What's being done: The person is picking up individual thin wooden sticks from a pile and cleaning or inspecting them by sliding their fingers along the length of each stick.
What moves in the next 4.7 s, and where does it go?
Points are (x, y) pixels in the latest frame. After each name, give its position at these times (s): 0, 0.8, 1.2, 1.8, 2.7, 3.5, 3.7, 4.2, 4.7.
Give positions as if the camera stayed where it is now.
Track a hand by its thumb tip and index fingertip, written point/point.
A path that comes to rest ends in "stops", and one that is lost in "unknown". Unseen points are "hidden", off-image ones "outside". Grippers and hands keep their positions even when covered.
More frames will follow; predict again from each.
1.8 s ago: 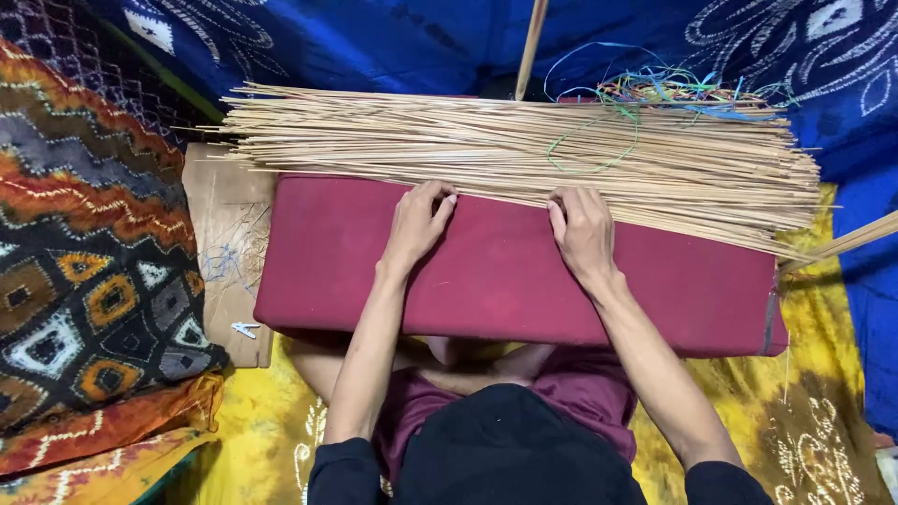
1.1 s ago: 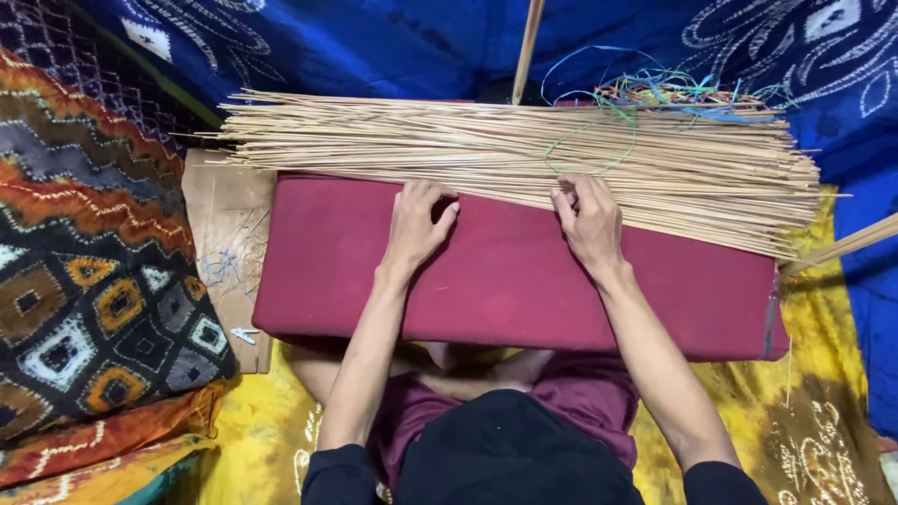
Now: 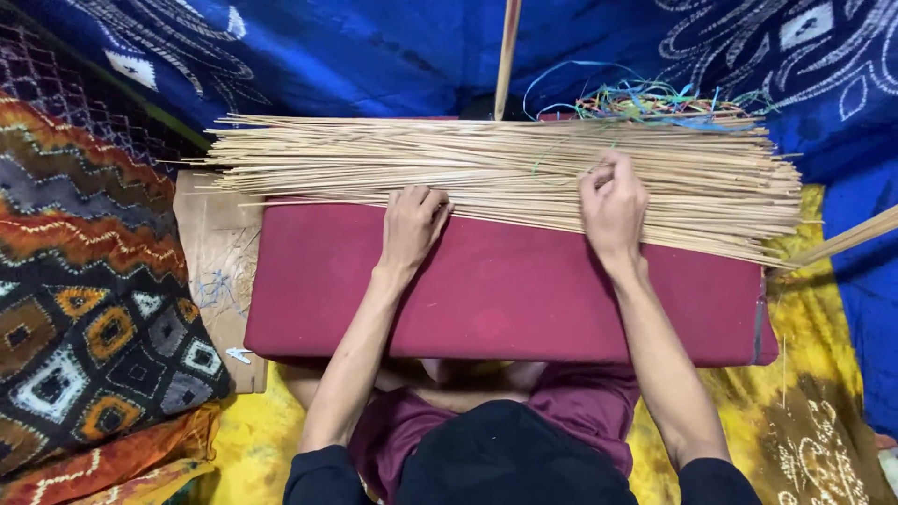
thin wooden stick: (514, 220) (514, 220) (501, 221) (569, 240) (705, 257) (713, 343) (741, 305) (725, 323) (732, 321)
green plastic string: (596, 151) (589, 121) (558, 119) stops
left hand: (454, 204)/(447, 203) (448, 209)/(445, 207) (436, 218)/(433, 216) (361, 252)/(351, 252) (428, 266)/(439, 263) (435, 277)/(443, 275) (454, 275)/(458, 266) (425, 270)/(440, 274) (424, 271)/(457, 272)
right hand: (591, 173)/(597, 155) (573, 158)/(593, 121) (540, 231)/(538, 223) (622, 221)/(661, 235) (600, 243)/(576, 257) (588, 288)/(573, 289) (617, 260)/(596, 263) (563, 270)/(540, 278) (556, 275)/(531, 279)

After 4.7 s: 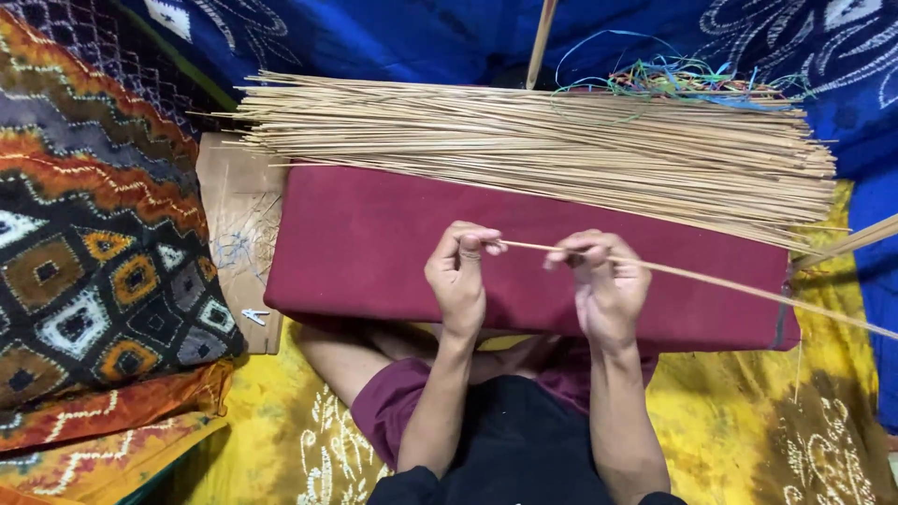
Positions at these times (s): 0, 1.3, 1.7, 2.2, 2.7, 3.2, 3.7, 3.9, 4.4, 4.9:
thin wooden stick: (779, 299) (790, 318) (792, 322) (783, 320) (786, 300) (776, 303) (773, 312) (780, 310) (780, 309) (788, 306)
left hand: (471, 232)/(500, 236) (504, 229)/(516, 242) (511, 238)/(527, 252) (486, 240)/(499, 244) (476, 240)/(495, 237) (469, 237)/(482, 237) (457, 230)/(480, 238) (461, 235)/(483, 232) (451, 232)/(477, 225) (462, 233)/(484, 233)
right hand: (599, 246)/(570, 249) (585, 246)/(561, 253) (585, 251)/(560, 258) (564, 252)/(536, 255) (595, 240)/(569, 242) (587, 244)/(562, 243) (576, 251)/(553, 253) (580, 249)/(556, 251) (582, 248)/(557, 251) (589, 243)/(561, 249)

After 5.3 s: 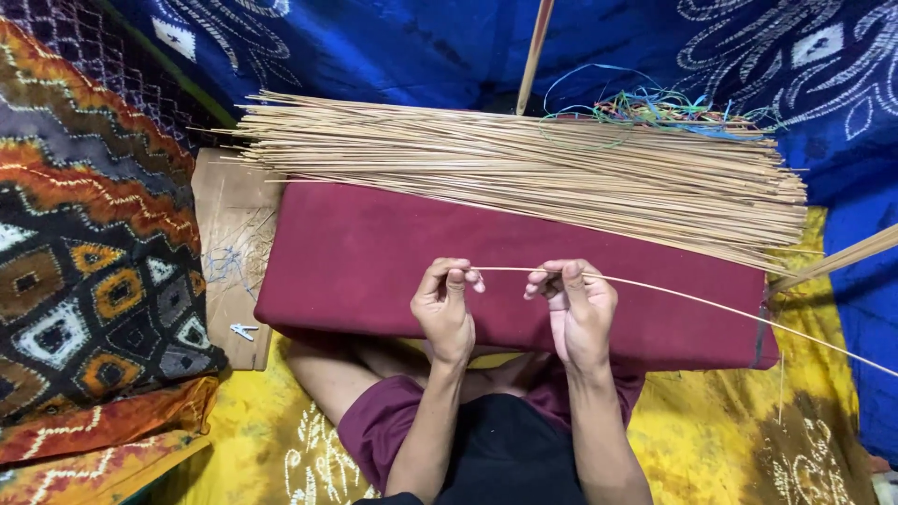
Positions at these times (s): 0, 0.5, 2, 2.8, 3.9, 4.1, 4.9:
thin wooden stick: (765, 321) (757, 327) (731, 316) (719, 286) (693, 285) (699, 275) (686, 278)
left hand: (457, 267)/(471, 266) (459, 272)/(460, 265) (451, 258)/(473, 259) (462, 265)/(464, 264) (423, 263)/(448, 259) (447, 265)/(465, 266) (448, 267)/(448, 260)
right hand: (574, 263)/(548, 267) (573, 267)/(547, 270) (559, 270)/(538, 271) (567, 266)/(551, 270) (558, 274)/(543, 274) (569, 270)/(554, 270) (579, 268)/(555, 271)

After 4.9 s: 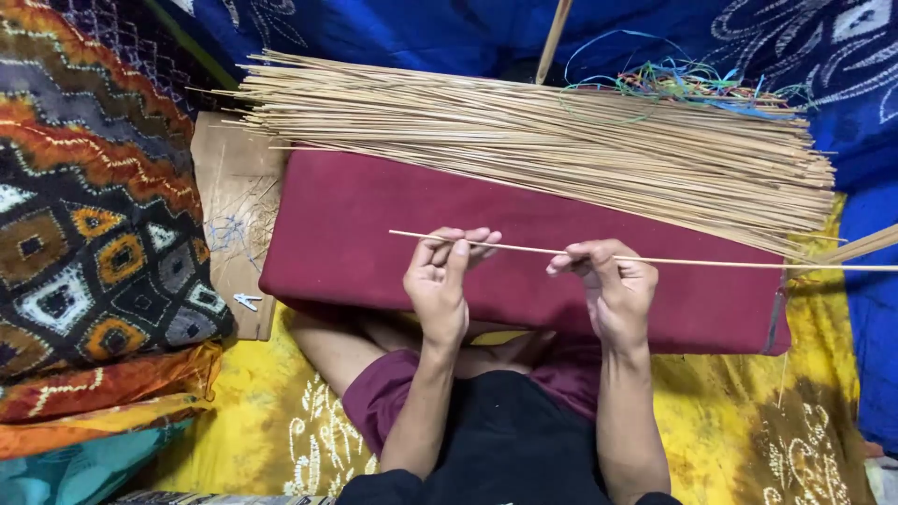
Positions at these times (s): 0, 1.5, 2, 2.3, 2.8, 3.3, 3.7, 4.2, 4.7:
thin wooden stick: (716, 264) (625, 264) (634, 261) (643, 264) (639, 259) (608, 256) (595, 260) (596, 259) (599, 251)
left hand: (462, 241)/(461, 233) (439, 231)/(432, 225) (443, 236)/(440, 241) (443, 235)/(444, 241) (489, 232)/(484, 233) (481, 237)/(465, 239) (484, 245)/(472, 246) (489, 244)/(476, 247) (490, 246)/(480, 251)
right hand: (599, 247)/(573, 250) (568, 258)/(555, 254) (584, 248)/(568, 250) (592, 251)/(572, 253) (610, 242)/(587, 251) (581, 244)/(570, 254) (560, 257)/(550, 257) (577, 254)/(553, 251) (555, 255)/(545, 256)

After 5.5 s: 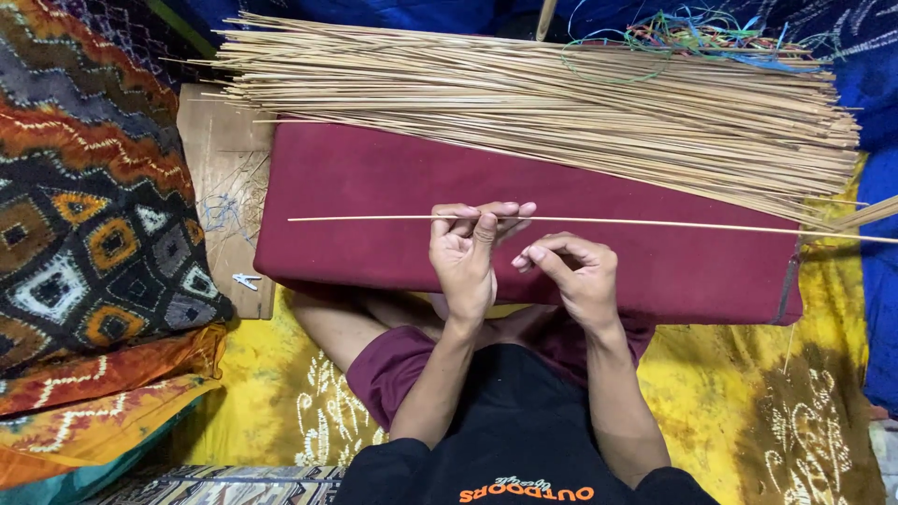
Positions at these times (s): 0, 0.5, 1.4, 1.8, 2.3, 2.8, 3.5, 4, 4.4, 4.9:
thin wooden stick: (617, 222) (616, 227) (630, 214) (637, 209) (636, 212) (613, 216) (601, 234) (583, 231) (562, 234) (544, 230)
left hand: (486, 210)/(470, 214) (490, 212)/(474, 214) (476, 222)/(466, 215) (480, 218)/(479, 216) (446, 253)/(463, 208) (482, 239)/(438, 166) (475, 218)/(504, 231) (497, 218)/(488, 217) (500, 221)/(480, 241) (475, 213)/(456, 232)
right hand: (530, 251)/(524, 259) (623, 217)/(603, 212) (672, 213)/(651, 212) (675, 206)/(653, 207) (662, 205)/(640, 206) (639, 206)/(617, 211) (575, 227)/(564, 231) (592, 223)/(582, 227) (572, 228)/(568, 232) (558, 235)/(564, 223)

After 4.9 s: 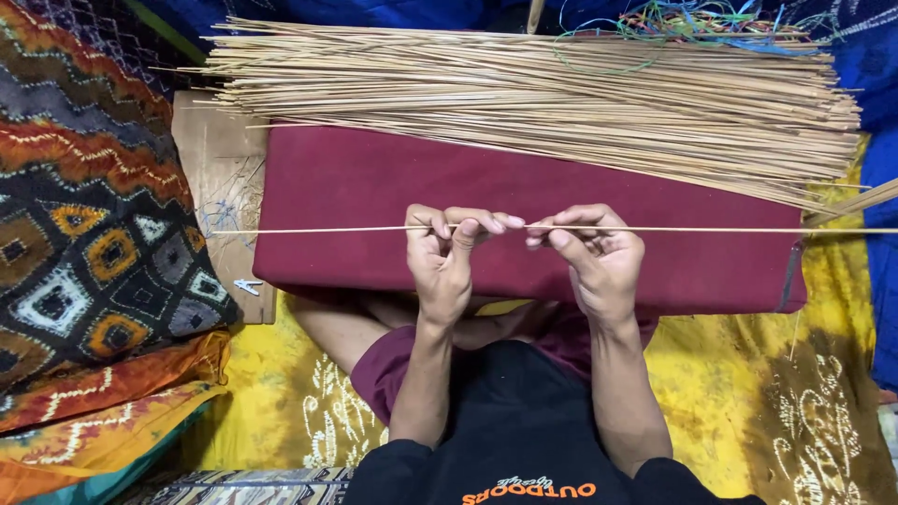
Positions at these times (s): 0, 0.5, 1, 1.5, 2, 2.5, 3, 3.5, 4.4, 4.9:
left hand: (469, 213)/(451, 232) (513, 224)/(493, 229) (501, 223)/(481, 226) (508, 231)/(485, 233) (497, 225)/(479, 228) (505, 223)/(484, 227) (504, 226)/(485, 232) (504, 225)/(485, 231) (504, 226)/(485, 229) (515, 225)/(477, 225)
right hand: (555, 232)/(562, 219) (566, 220)/(555, 227) (537, 248)/(535, 228) (537, 232)/(532, 237) (542, 237)/(539, 220) (540, 227)/(536, 224) (544, 233)/(539, 227) (543, 232)/(539, 226) (543, 228)/(537, 225) (567, 217)/(555, 222)

